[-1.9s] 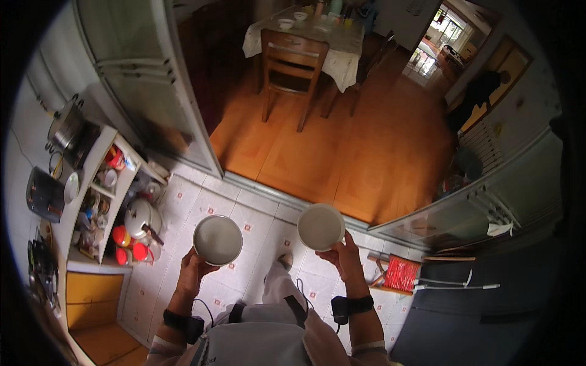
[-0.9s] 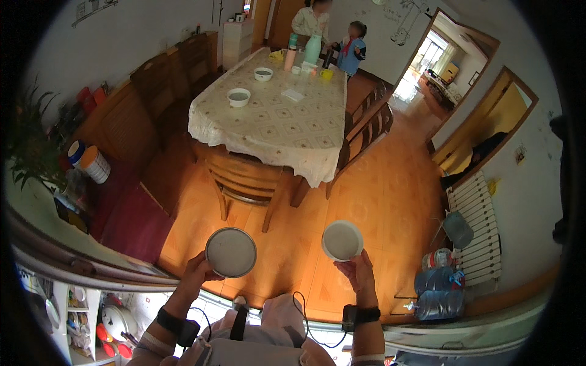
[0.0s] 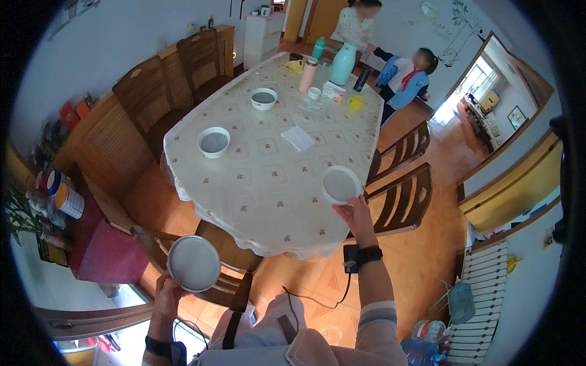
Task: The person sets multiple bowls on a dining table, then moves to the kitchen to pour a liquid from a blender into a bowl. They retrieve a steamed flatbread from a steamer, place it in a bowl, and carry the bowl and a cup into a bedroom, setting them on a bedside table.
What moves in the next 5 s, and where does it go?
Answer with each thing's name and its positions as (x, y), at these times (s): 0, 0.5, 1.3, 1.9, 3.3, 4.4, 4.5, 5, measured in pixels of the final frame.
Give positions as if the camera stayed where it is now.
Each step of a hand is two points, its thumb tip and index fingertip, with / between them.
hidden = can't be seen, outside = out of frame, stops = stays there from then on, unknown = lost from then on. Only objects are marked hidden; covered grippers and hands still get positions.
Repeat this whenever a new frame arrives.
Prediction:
shallow metal bowl: (193, 264) (217, 237) (228, 194) (203, 177) (203, 159) stops
white ceramic bowl: (341, 185) (338, 136) (334, 126) stops
white ceramic bowl: (213, 142) (213, 142) (213, 142) (213, 144) (224, 130) (223, 125) (224, 121) (232, 102)
left hand: (176, 277)/(184, 265) (201, 268)/(199, 262) (217, 222)/(221, 221) (196, 200)/(199, 197) (200, 185)/(202, 187) (235, 198)/(231, 194) stops
right hand: (350, 198)/(349, 191) (345, 145)/(342, 142) (345, 140)/(339, 142) (222, 153)/(228, 151) (271, 116)/(273, 118) (226, 129)/(234, 127) (226, 125)/(234, 123) (234, 106)/(238, 105)

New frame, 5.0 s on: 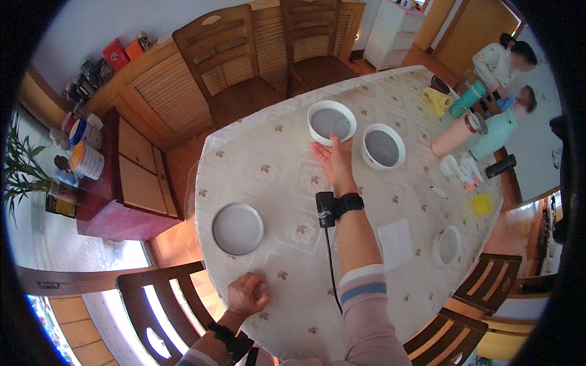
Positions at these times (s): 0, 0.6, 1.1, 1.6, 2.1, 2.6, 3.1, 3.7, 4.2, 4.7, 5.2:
white ceramic bowl: (331, 123) (351, 107) (350, 105) (350, 105) (350, 105) (350, 105) (350, 105) (361, 110) (392, 122) stops
white ceramic bowl: (383, 147) (383, 147) (383, 147) (382, 147) (363, 149) (307, 146) (300, 144) stops
right hand: (332, 134)/(340, 129) (347, 114)/(359, 119) (337, 142)/(332, 141) (387, 165)/(400, 159) (374, 169)/(383, 152) (325, 163)/(333, 143) (357, 124)/(368, 127) (367, 121)/(369, 116) (398, 134)/(398, 127) (323, 188)/(319, 178) (262, 233)/(270, 208)

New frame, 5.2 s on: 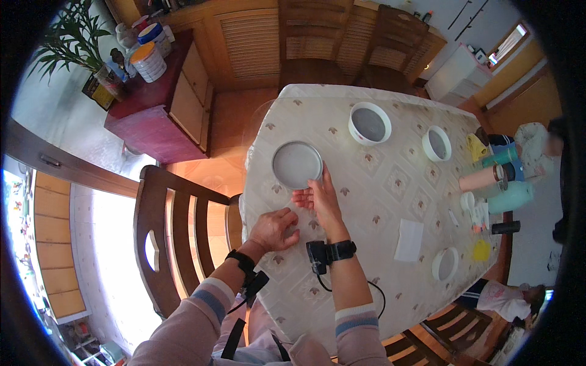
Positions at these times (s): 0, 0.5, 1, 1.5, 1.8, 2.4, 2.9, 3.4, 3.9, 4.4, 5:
shallow metal bowl: (298, 165) (316, 159) (328, 159) (328, 159) (328, 159) hidden hidden hidden hidden hidden hidden
left hand: (296, 233)/(292, 224) (297, 232)/(293, 224) (297, 232)/(294, 223) (303, 269)/(296, 261) (240, 351)/(250, 344) (98, 296)/(108, 299) (144, 349)/(149, 351) (126, 331)/(127, 329) (71, 288)/(72, 286) (91, 307)/(93, 306) (48, 282)/(51, 282)
right hand: (310, 180)/(321, 164) (330, 176)/(335, 160) (346, 174)/(352, 166) (386, 307)/(393, 288) outside/(304, 357) (82, 299)/(90, 292) (54, 243)/(57, 241) (41, 243)/(42, 243) unknown

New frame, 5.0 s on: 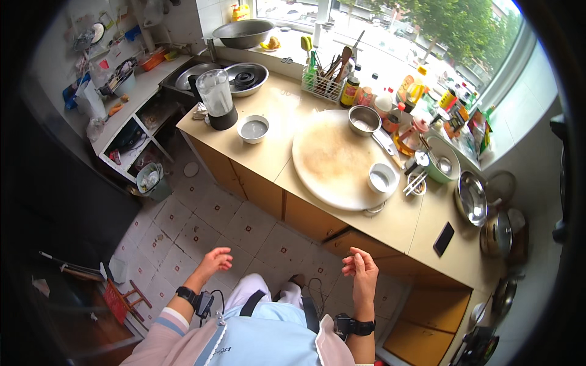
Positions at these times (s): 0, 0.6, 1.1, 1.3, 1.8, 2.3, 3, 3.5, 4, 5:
left hand: (227, 256)/(229, 251) (243, 150)/(241, 149) (242, 146)/(242, 145) (225, 150)/(223, 151) (231, 181)/(225, 189) (276, 180)/(277, 187) (359, 169)/(359, 174) (385, 194)/(383, 199) (383, 192)/(383, 198) (191, 155)/(196, 158)
right hand: (358, 254)/(352, 249) (344, 214)/(340, 212) (335, 194)/(331, 193) (333, 187)/(328, 188) (344, 197)/(342, 195) (333, 249)/(331, 245) (325, 319)/(325, 314) (318, 306)/(319, 302) (308, 305)/(310, 301) (373, 199)/(380, 205)

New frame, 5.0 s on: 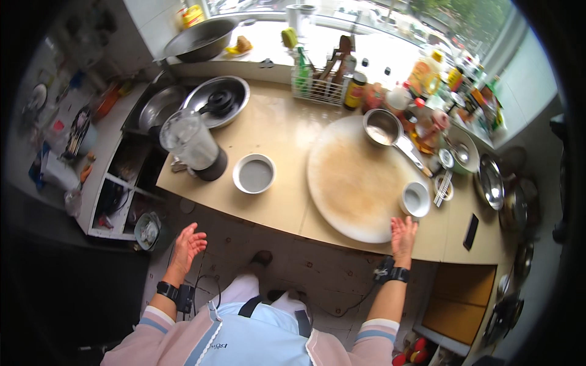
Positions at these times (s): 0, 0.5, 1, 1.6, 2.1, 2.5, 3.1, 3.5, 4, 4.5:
white ceramic bowl: (415, 199) (414, 206) (379, 230) (359, 282) outside outside outside hidden hidden hidden
clear blender jar with black base: (194, 145) (194, 145) (194, 145) (195, 154) (207, 177) (306, 324) outside outside hidden hidden
left hand: (190, 228)/(196, 225) (151, 185)/(150, 176) (166, 152)/(170, 140) (155, 158)/(165, 160) (149, 159)/(163, 160) (274, 317)/(282, 314) outside unknown
right hand: (409, 218)/(413, 218) (412, 217)/(411, 214) (383, 249)/(391, 244) (352, 301)/(364, 294) outside outside outside unknown

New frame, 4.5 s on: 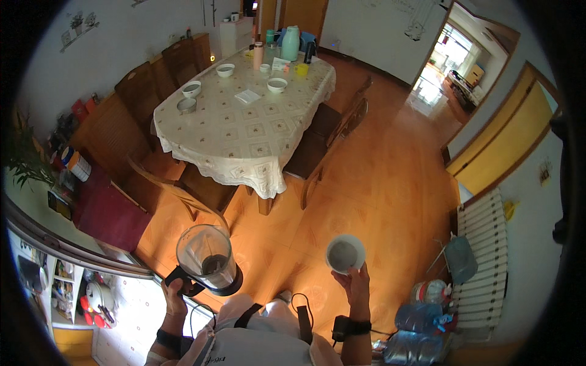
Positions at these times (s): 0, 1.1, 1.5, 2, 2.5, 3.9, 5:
white ceramic bowl: (277, 85) (277, 85) (277, 85) (277, 85) (277, 85) (278, 82) (302, 65)
white ceramic bowl: (345, 254) (308, 96) (300, 88) stops
clear blender jar with black base: (210, 261) (224, 196) (235, 198) (232, 195) (235, 194) (241, 195) (295, 199)
left hand: (178, 280)/(187, 283) (216, 190)/(222, 200) (231, 191)/(234, 196) (228, 185)/(231, 193) (227, 182)/(231, 191) (232, 179)/(238, 189) (300, 200)/(297, 209)
right hand: (350, 268)/(354, 254) (311, 104)/(316, 101) (303, 92)/(306, 92) (299, 83)/(304, 80) (268, 82)/(270, 79) (282, 89)/(284, 91) (374, 146)/(367, 146)

